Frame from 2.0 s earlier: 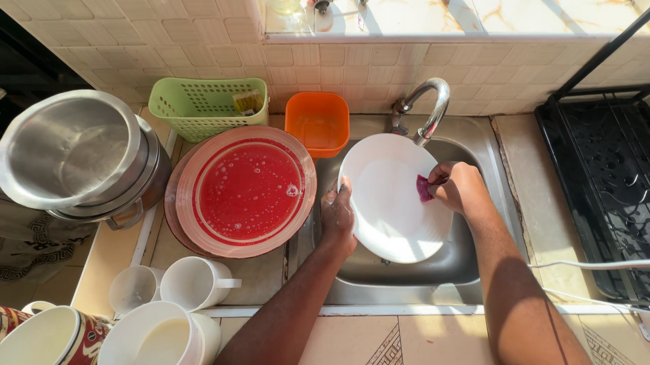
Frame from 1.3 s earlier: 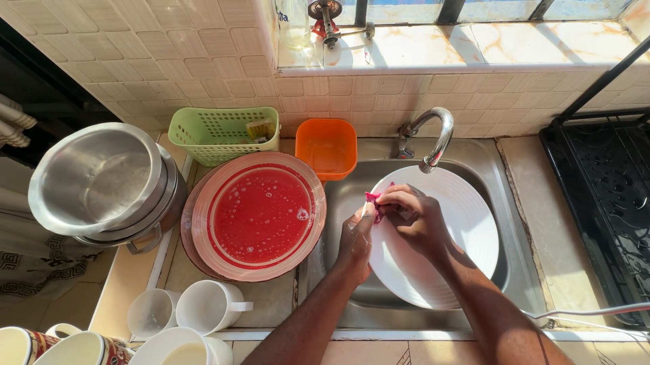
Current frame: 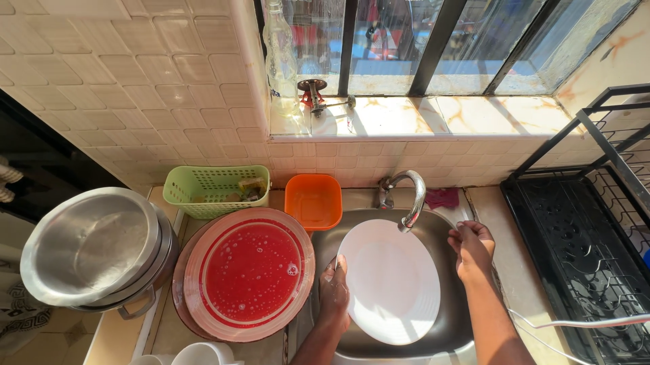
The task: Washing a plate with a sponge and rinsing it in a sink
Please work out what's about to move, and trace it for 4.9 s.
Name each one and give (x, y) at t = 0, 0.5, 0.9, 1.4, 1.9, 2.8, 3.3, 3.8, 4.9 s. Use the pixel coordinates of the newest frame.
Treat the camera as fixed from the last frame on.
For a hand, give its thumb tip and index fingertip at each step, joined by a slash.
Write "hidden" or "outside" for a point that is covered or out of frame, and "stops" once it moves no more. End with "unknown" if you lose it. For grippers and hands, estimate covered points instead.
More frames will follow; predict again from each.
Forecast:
white plate: (388, 281) (386, 275) (389, 276) (380, 280) (382, 281) (387, 325) (293, 266) (266, 258) (269, 268)
left hand: (340, 256)/(355, 255) (337, 253)/(353, 251) (337, 255)/(347, 253) (344, 268)/(341, 262) (349, 274)/(344, 271) outside/(322, 342) outside outside outside
right hand: (459, 226)/(464, 225) (432, 228)/(435, 226) (424, 237)/(425, 236) (415, 256)/(415, 249) (413, 255)/(416, 252) (411, 268)/(406, 274) (344, 262)/(340, 250) (312, 257)/(309, 250) (319, 277)/(324, 270)

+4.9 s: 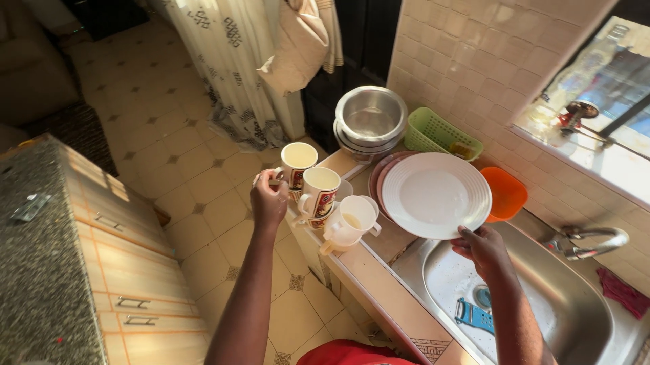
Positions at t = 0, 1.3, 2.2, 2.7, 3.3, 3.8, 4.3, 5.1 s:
red patterned coffee mug: (299, 165) (296, 161) (480, 274) (536, 298) (547, 291) (535, 284) (512, 268) (520, 259)
left hand: (284, 182)/(279, 180) (288, 176)/(277, 180) (469, 275)/(453, 267) (538, 267)/(523, 280) (552, 245)/(535, 244) (523, 236)/(535, 256) (521, 250)/(527, 245) (522, 237)/(523, 251)
right hand: (460, 227)/(463, 230) (475, 247)/(469, 254) (574, 298)/(530, 274) (573, 283)/(553, 283) (596, 279)/(577, 285) (578, 263)/(557, 268) (533, 250)/(527, 252) (519, 234)/(522, 238)

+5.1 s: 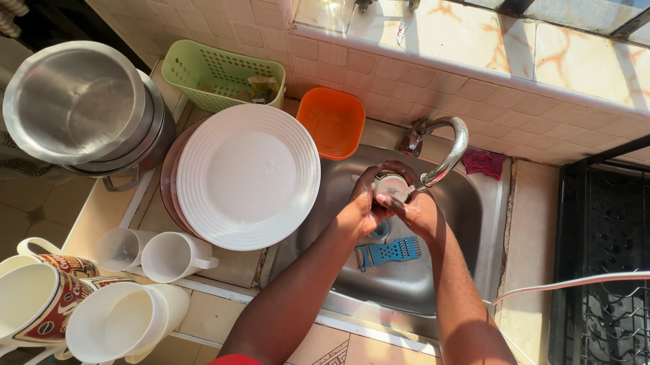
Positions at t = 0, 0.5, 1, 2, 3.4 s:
red patterned coffee mug: (391, 188) (389, 184) (394, 195) (388, 199) (391, 206)
left hand: (383, 166)/(391, 178) (381, 163)/(389, 172) (399, 180)/(404, 183) (392, 170)/(389, 184) (397, 171)/(400, 177)
right hand: (371, 185)/(378, 180) (389, 186)/(385, 166) (408, 180)/(396, 183) (390, 186)/(395, 165) (396, 191)/(389, 181)

